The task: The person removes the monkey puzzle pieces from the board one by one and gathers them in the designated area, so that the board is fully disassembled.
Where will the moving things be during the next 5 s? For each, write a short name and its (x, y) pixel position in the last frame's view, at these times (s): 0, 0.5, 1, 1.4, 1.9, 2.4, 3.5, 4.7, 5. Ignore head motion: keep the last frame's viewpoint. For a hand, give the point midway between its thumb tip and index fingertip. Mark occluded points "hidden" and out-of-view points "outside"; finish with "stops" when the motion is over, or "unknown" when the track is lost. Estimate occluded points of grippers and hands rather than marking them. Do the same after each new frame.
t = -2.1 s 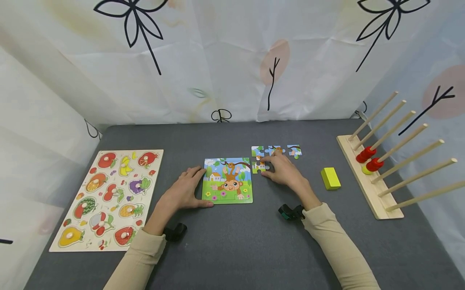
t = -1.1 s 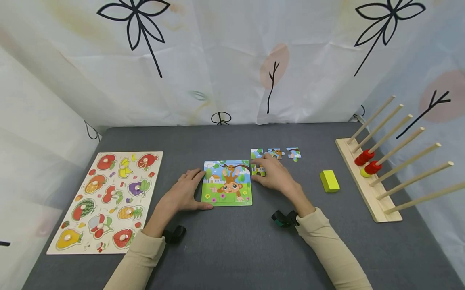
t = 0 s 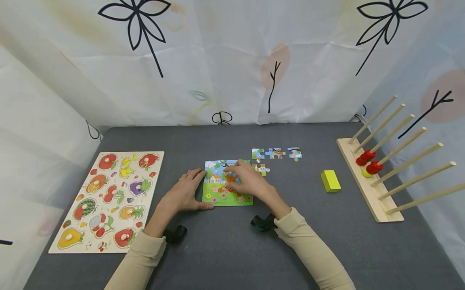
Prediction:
jigsaw piece with monkey face: (226, 182) (227, 182) (226, 182) (226, 182) (226, 183) (226, 182) (229, 182) (231, 181) (237, 179)

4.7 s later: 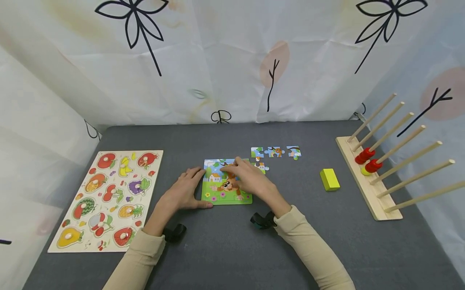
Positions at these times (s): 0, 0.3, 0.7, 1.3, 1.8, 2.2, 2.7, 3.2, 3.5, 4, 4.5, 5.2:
jigsaw piece with monkey face: (230, 180) (236, 177) (243, 175) (266, 170) (277, 169) stops
right hand: (225, 178) (229, 178) (237, 176) (260, 169) (273, 167) (273, 166) (272, 169) (271, 169) (270, 168) (257, 169) (241, 178) (233, 182)

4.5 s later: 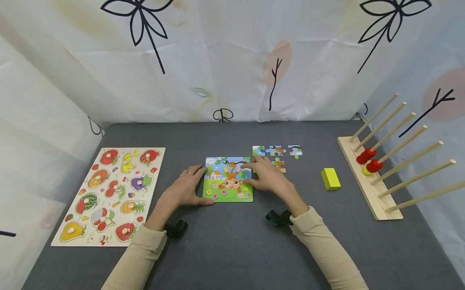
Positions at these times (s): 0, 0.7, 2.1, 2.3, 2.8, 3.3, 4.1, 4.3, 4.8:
jigsaw piece with monkey ear and bushes: (244, 176) (243, 178) (241, 178) (241, 178) (240, 178) (242, 175) (264, 171) (274, 170) (293, 166)
right hand: (242, 176) (234, 180) (234, 181) (234, 181) (234, 182) (237, 178) (261, 172) (270, 170) (289, 167)

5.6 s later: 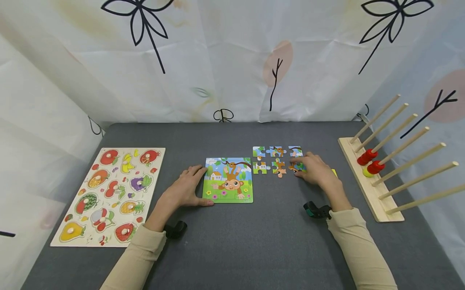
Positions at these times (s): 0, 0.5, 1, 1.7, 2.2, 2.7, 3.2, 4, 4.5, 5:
right hand: (292, 168) (286, 168) (258, 171) (218, 184) (208, 195) stops

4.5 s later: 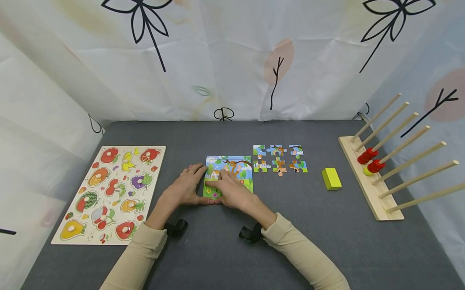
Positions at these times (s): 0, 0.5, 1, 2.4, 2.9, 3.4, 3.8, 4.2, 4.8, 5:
green corner jigsaw piece with flowers: (212, 192) (212, 192) (217, 188) (261, 186) (261, 186) (261, 186) (263, 182) stops
right hand: (207, 195) (208, 193) (212, 187) (257, 188) (258, 188) (257, 187) (249, 188) (235, 191) (224, 195) (223, 195)

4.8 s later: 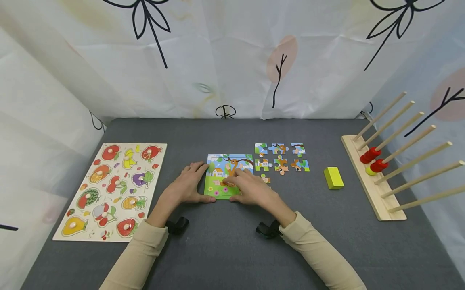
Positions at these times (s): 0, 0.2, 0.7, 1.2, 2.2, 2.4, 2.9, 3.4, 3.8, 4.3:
green edge jigsaw piece with monkey chin: (230, 192) (230, 192) (230, 192) (229, 192) (229, 192) (229, 192) (229, 191) (239, 185) (262, 184) (282, 185)
right hand: (225, 193) (224, 193) (224, 193) (224, 193) (223, 193) (223, 193) (223, 193) (234, 187) (258, 186) (277, 185)

